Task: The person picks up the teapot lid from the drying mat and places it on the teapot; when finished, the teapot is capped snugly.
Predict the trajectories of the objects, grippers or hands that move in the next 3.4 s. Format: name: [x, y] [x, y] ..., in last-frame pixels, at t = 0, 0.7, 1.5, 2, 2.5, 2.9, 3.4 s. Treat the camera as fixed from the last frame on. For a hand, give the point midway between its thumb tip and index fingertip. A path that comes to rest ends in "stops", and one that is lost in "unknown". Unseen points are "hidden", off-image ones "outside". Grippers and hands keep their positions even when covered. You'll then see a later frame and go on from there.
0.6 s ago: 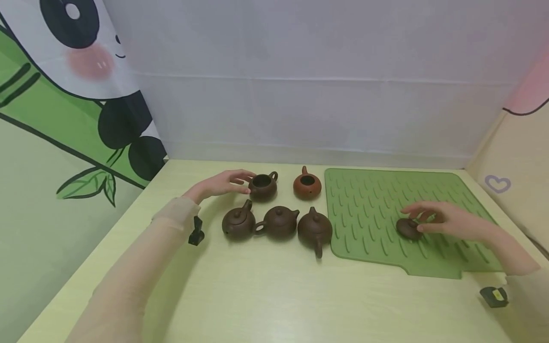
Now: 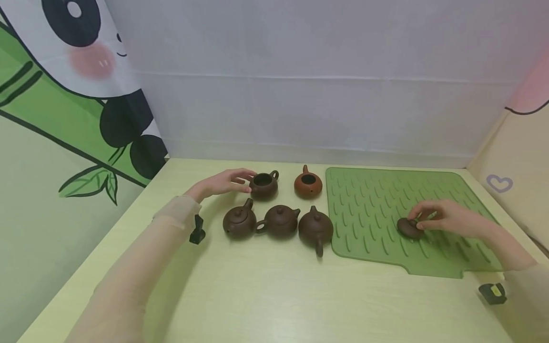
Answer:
dark brown teapot lid: [409, 228] [395, 215] [343, 191] [307, 182] [284, 184] [268, 178] [263, 178]
right hand: [404, 222] [390, 210] [336, 187] [300, 177] [278, 181] [262, 174] [257, 173]

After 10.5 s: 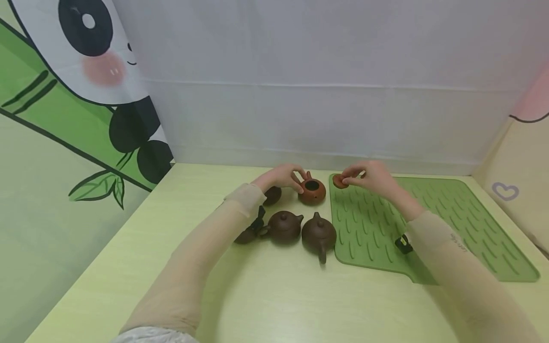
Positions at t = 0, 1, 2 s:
small red-brown teapot lid: [341, 181] [314, 181] [312, 185]
right hand: [334, 179] [305, 180] [304, 184]

